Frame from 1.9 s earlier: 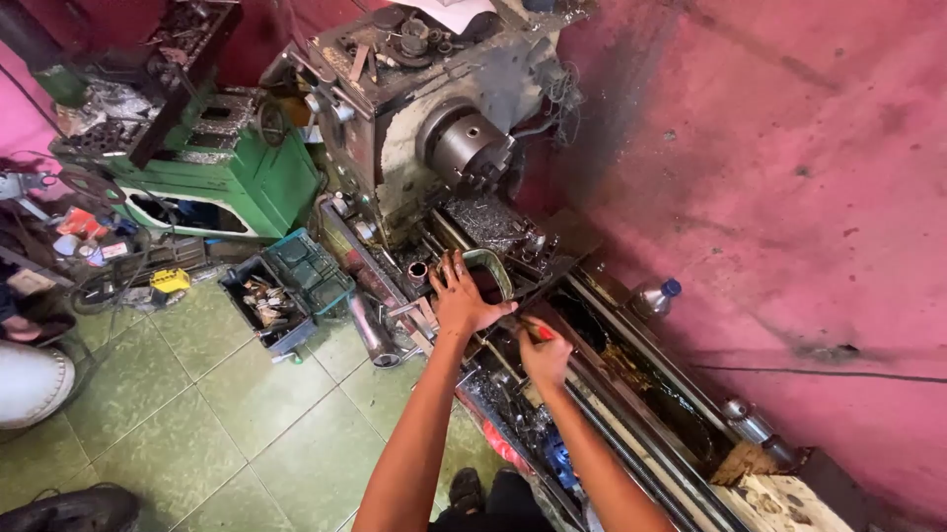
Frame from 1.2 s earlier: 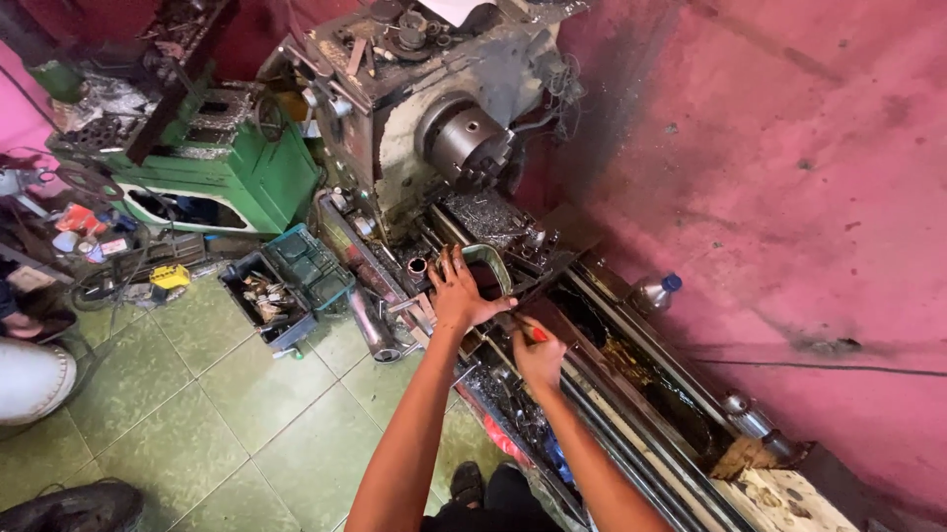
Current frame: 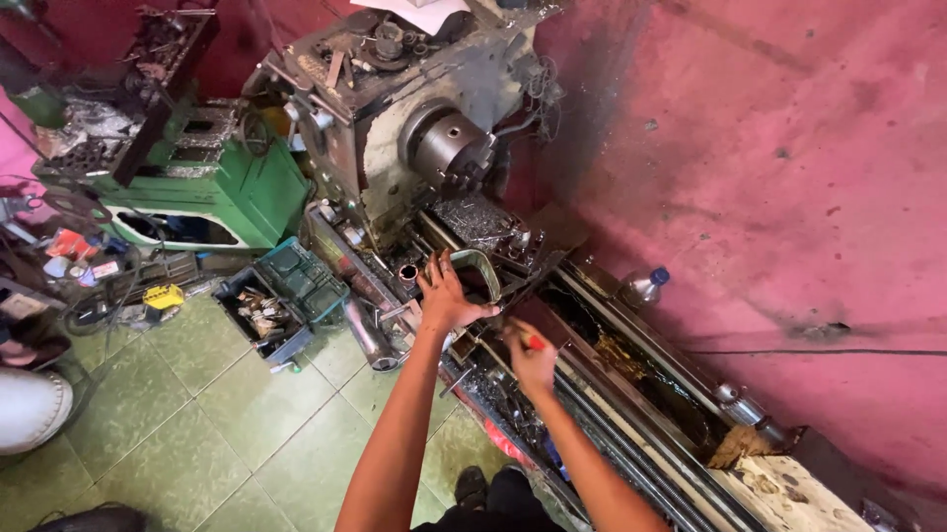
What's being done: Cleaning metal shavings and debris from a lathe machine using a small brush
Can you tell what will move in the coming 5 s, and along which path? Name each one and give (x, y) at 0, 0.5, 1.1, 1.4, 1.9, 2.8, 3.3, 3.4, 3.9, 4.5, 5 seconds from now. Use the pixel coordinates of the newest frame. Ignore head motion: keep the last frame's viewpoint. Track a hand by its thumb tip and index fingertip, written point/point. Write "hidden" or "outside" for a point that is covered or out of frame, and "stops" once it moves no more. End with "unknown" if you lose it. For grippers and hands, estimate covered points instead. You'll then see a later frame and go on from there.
red-tipped wooden paintbrush: (519, 334) (523, 322) (536, 316) (531, 319) (537, 317) (539, 319) (546, 315) (550, 315) stops
right hand: (500, 329)/(504, 316) (511, 316)/(518, 314) (522, 307)/(527, 304) (514, 319)/(517, 309) (519, 315)/(524, 301) (518, 318)/(524, 306) (530, 309)/(536, 299) (537, 309)/(544, 297) stops

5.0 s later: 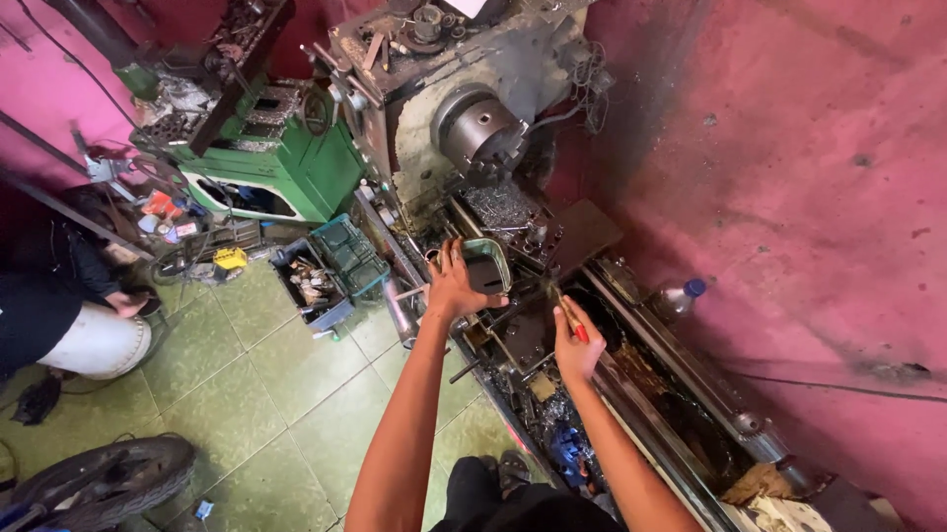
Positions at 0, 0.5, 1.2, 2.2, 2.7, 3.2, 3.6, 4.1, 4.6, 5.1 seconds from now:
red-tipped wooden paintbrush: (568, 313) (571, 310) (564, 315) (566, 313) (582, 306) (570, 303) (583, 298) (591, 288) (589, 286) (595, 291)
right hand: (556, 305)/(564, 295) (557, 302)/(566, 294) (548, 307)/(558, 295) (549, 301)/(560, 291) (566, 296)/(579, 286) (557, 300)/(569, 293) (566, 290)/(576, 287) (575, 283)/(584, 277) (577, 281)/(587, 277) (583, 290)/(593, 286)

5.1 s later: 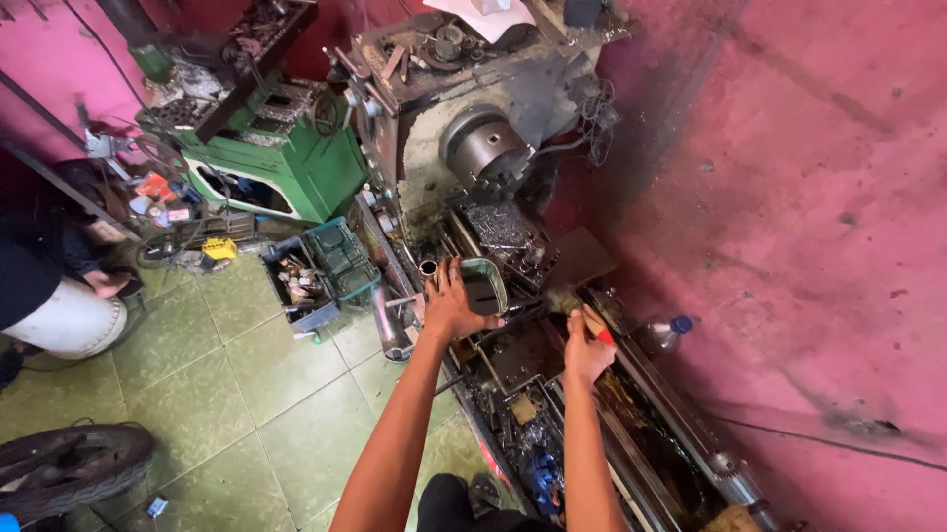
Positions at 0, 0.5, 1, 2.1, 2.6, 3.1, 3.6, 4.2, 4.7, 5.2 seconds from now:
red-tipped wooden paintbrush: (586, 318) (575, 327) (545, 334) (552, 334) (543, 336) (562, 331) (605, 335) (618, 346) (591, 333) (544, 330)
green rectangular plastic container: (479, 288) (480, 288) (481, 288) (481, 289) (482, 291) (481, 293) (524, 348) (547, 363) (546, 362) (536, 365)
left hand: (507, 329)/(455, 261) (505, 331)/(455, 265) (504, 329)/(455, 261) (504, 330)/(454, 262) (504, 330)/(456, 262) (494, 341)/(456, 264) (542, 397)/(494, 318) (564, 404)/(523, 330) (549, 371)/(527, 342) (452, 320)/(437, 295)
right hand: (574, 316)/(585, 312) (563, 318)/(574, 313) (536, 327)/(545, 321) (537, 330)/(546, 321) (524, 328)/(534, 321) (548, 326)/(559, 319) (592, 330)/(604, 324) (609, 345)/(620, 338) (583, 331)/(593, 322) (537, 332)/(546, 320)

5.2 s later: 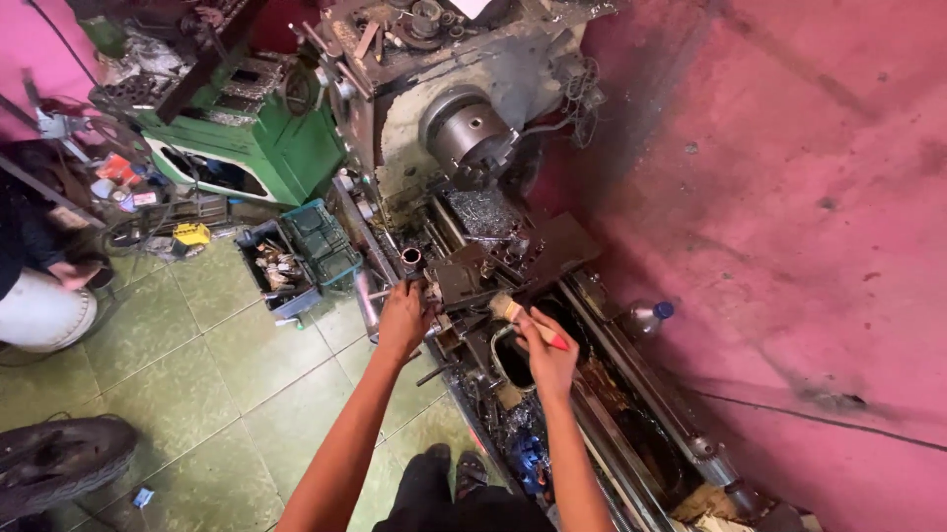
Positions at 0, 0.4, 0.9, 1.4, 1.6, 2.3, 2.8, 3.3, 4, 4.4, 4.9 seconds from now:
red-tipped wooden paintbrush: (528, 322) (511, 309) (494, 302) (491, 306) (486, 311) (503, 306) (503, 307) (502, 309) (485, 317) (500, 314) (502, 310)
right hand: (521, 325)/(530, 312) (497, 303)/(507, 293) (481, 303)/(486, 290) (481, 303)/(488, 291) (468, 309)/(474, 298) (493, 304)/(501, 292) (490, 305)/(499, 294) (492, 305)/(499, 292) (468, 314)/(472, 302) (488, 312)/(495, 301) (490, 308)/(499, 297)

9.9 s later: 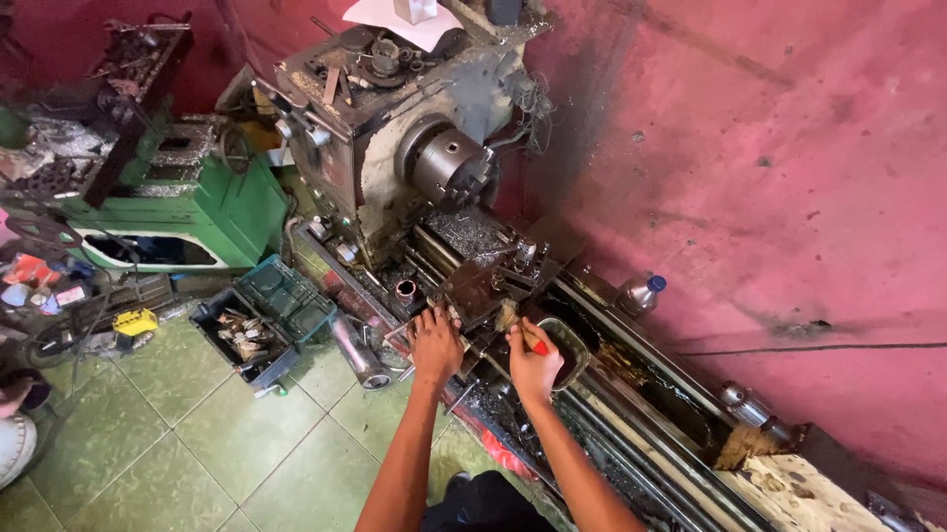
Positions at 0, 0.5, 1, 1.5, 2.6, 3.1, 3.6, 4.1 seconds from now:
red-tipped wooden paintbrush: (522, 331) (519, 325) (537, 316) (547, 311) (567, 304) (571, 301) (575, 303) (579, 298)
right hand: (512, 331)/(518, 321) (503, 325)/(509, 313) (526, 314)/(530, 304) (537, 305)/(539, 299) (557, 299)/(562, 291) (560, 299)/(565, 289) (563, 301)/(571, 291) (568, 293)/(571, 283)

